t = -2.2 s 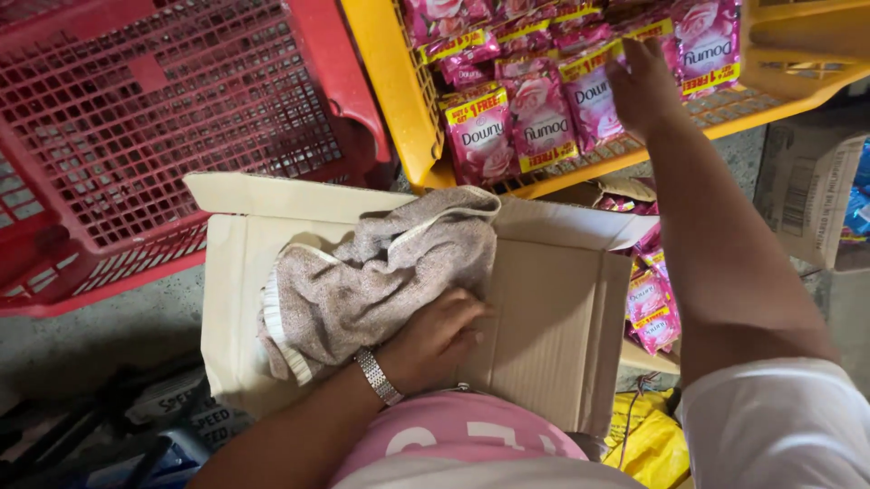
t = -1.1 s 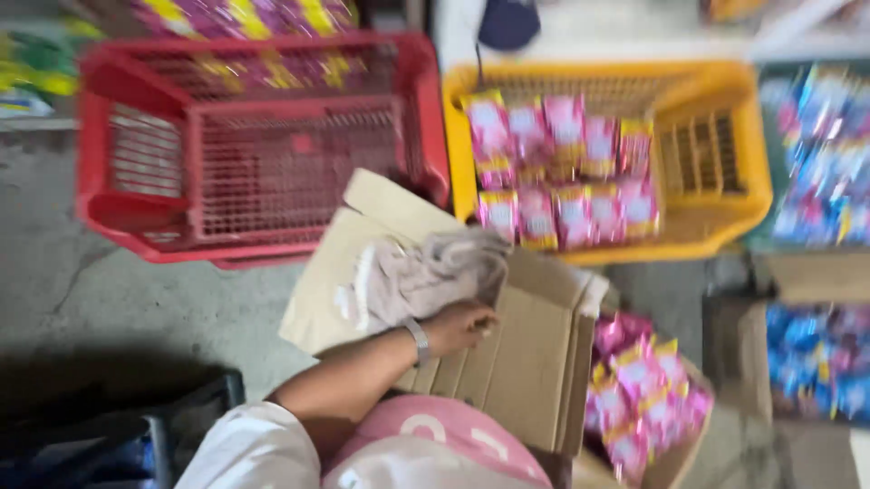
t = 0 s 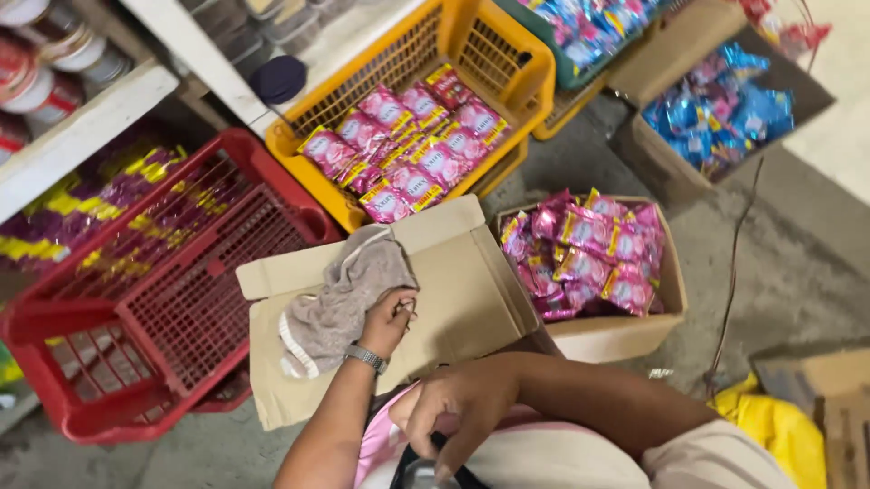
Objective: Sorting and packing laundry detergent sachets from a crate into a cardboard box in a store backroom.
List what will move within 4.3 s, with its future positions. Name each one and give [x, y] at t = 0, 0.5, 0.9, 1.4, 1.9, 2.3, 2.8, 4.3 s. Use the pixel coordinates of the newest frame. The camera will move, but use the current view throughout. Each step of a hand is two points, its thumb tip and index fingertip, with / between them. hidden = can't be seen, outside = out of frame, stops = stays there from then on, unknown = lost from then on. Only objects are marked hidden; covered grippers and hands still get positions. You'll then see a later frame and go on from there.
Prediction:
folded pink Downy sachet pack: hidden hidden hidden hidden [537, 310] [537, 310] [537, 310] [558, 262]
left hand: [406, 313]/[416, 296] [407, 319]/[416, 303] [406, 315]/[415, 301] [398, 311]/[407, 297] [400, 309]/[408, 296] [368, 279]/[373, 266] [401, 296]/[405, 285] [385, 300]/[394, 285]
right hand: [447, 480]/[453, 462] [464, 353]/[448, 333] [469, 412]/[462, 416] [479, 427]/[471, 414] [467, 321]/[462, 314] [554, 279]/[559, 279] [563, 334]/[562, 316] [581, 258]/[576, 255]

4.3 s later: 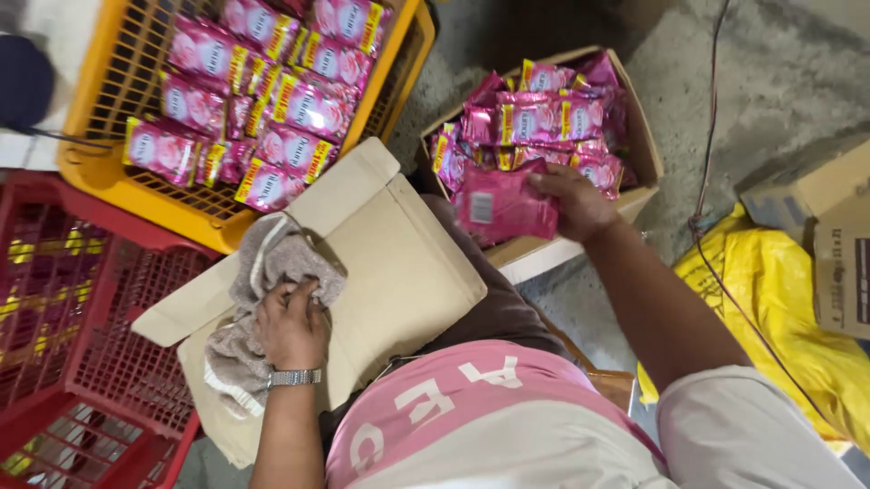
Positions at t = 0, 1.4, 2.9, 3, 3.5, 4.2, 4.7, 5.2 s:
beige cloth towel: [269, 299] [352, 274] [330, 290] [331, 291] [337, 289] [339, 290] [339, 297] [339, 300]
folded pink Downy sachet pack: [506, 204] [424, 316] [433, 312] [430, 320] [438, 316] [413, 322] [376, 279] [447, 286]
folded pink Downy sachet pack: hidden hidden [419, 301] [407, 308] [379, 311] [325, 336] stops
left hand: [313, 305]/[316, 285] [399, 285]/[401, 267] [296, 309]/[286, 294] [299, 309]/[288, 296] [306, 307]/[292, 289] [308, 305]/[297, 290] [310, 311]/[298, 296] [305, 317]/[293, 302]
right hand: [537, 182]/[531, 179] [457, 338]/[457, 331] [465, 264]/[455, 242] [447, 271]/[432, 245] [460, 302]/[449, 283] [452, 345]/[440, 326] [399, 247]/[404, 251] [469, 273]/[462, 259]

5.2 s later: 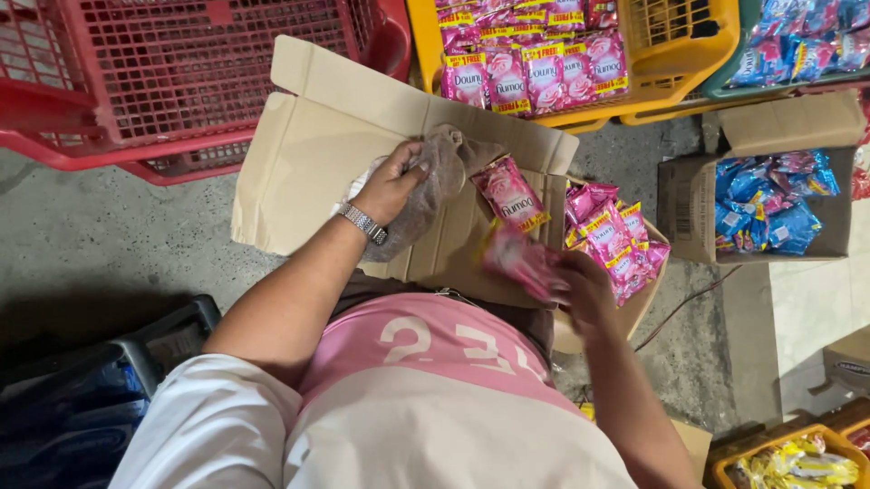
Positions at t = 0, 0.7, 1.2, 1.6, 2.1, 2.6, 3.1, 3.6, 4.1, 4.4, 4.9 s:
beige cloth towel: [421, 190] [426, 193] [430, 190] [430, 182] [450, 197] [450, 198] [430, 171] [422, 166] [421, 157] [417, 161] [409, 162]
folded pink Downy sachet pack: [523, 262] [499, 191] [514, 202] [547, 206] [524, 203] [501, 200] [580, 151] [584, 67] [550, 65] [550, 77] [538, 63]
left hand: [430, 170]/[431, 151] [433, 172]/[434, 156] [429, 166]/[435, 150] [429, 170]/[432, 153] [485, 244]/[506, 201] [477, 194]/[475, 148] [423, 147]/[412, 112] [404, 135]/[397, 112] [401, 135]/[401, 111] [400, 139]/[397, 114] [391, 138]/[390, 118]
right hand: [553, 269]/[554, 257] [487, 227]/[490, 193] [520, 231]/[549, 204] [569, 223]/[574, 218] [490, 234]/[487, 210] [472, 223]/[486, 198] [570, 171]/[584, 183] [582, 79]/[589, 74] [562, 69]/[588, 37] [558, 78]/[562, 49] [589, 97]/[598, 71]

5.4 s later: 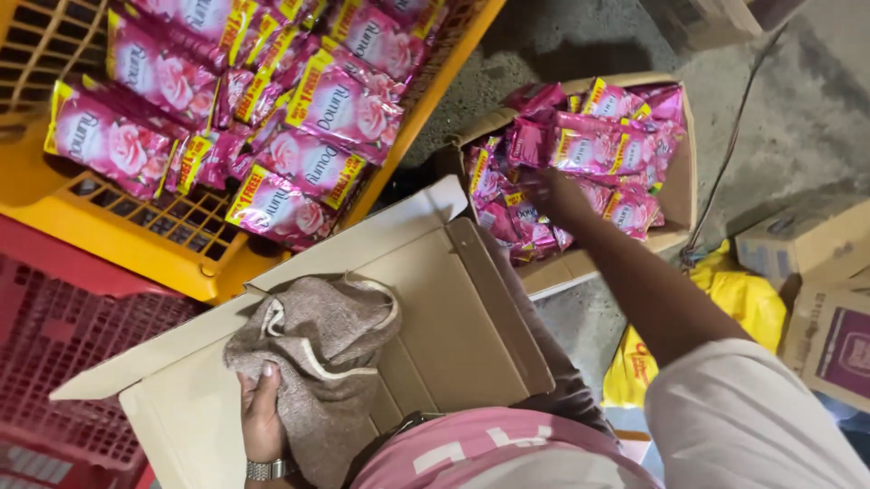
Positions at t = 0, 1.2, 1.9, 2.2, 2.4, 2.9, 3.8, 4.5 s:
beige cloth towel: [315, 364] [304, 354] [194, 487] outside [314, 460] [266, 404] [221, 450] outside
long strip of pink Downy sachets: [533, 149] [655, 212] outside [380, 380] [415, 378] [415, 394] [490, 330] outside
left hand: [271, 373]/[239, 372] [255, 362]/[235, 340] outside outside [367, 440]/[317, 411] [298, 407]/[294, 375] [268, 451]/[242, 421] outside
right hand: [529, 195]/[522, 183] [827, 198]/[815, 198] outside [398, 375]/[407, 369] [413, 362]/[401, 356] [423, 390]/[398, 349] [653, 355]/[639, 334] outside

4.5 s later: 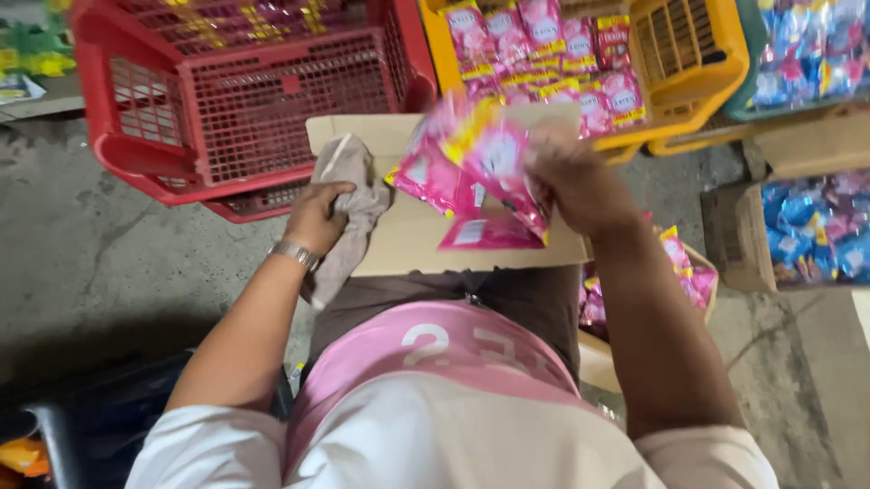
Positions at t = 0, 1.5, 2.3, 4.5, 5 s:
beige cloth towel: [347, 211] [458, 186] [404, 180] [448, 175] [519, 170]
long strip of pink Downy sachets: [476, 177] [498, 243] [529, 246] hidden [702, 175]
left hand: [342, 216]/[350, 187] [459, 209]/[477, 202] [429, 197]/[433, 190] [487, 210]/[501, 181] [445, 211]/[487, 197]
right hand: [525, 149]/[537, 172] [542, 306]/[553, 282] [636, 343]/[634, 327] unknown

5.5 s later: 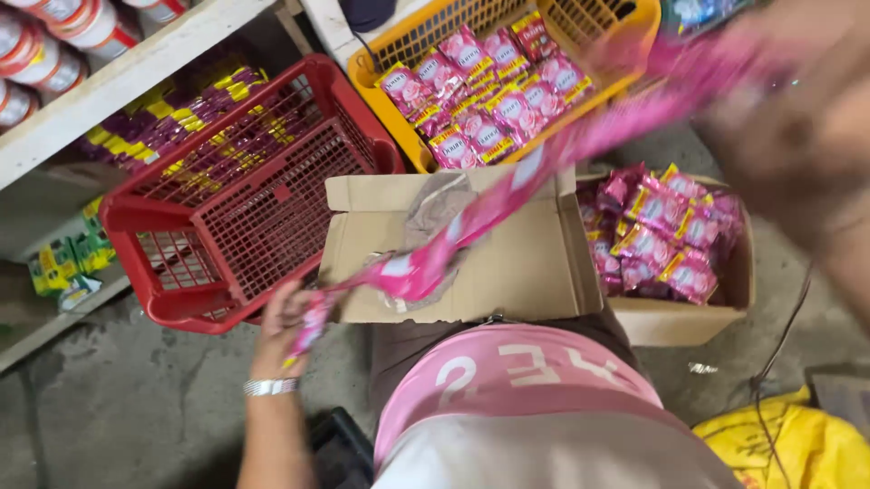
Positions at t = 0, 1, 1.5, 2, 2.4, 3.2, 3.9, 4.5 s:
long strip of pink Downy sachets: [510, 197] [443, 294] [562, 234] [581, 231] [507, 271] [494, 256] [485, 263] [468, 266]
left hand: [307, 326]/[295, 279] [243, 336]/[230, 298] [330, 337]/[335, 302] [429, 304]/[445, 280] [421, 298]/[434, 267] [389, 286]/[397, 269] [410, 317]/[405, 289] [437, 280]/[446, 262]
right hand: [670, 116]/[629, 69] [609, 225]/[603, 207] [799, 160]/[764, 135] [734, 184]/[722, 167] [475, 279]/[461, 274] [463, 315]/[446, 289] [493, 267]/[483, 245] [483, 278]/[473, 231]

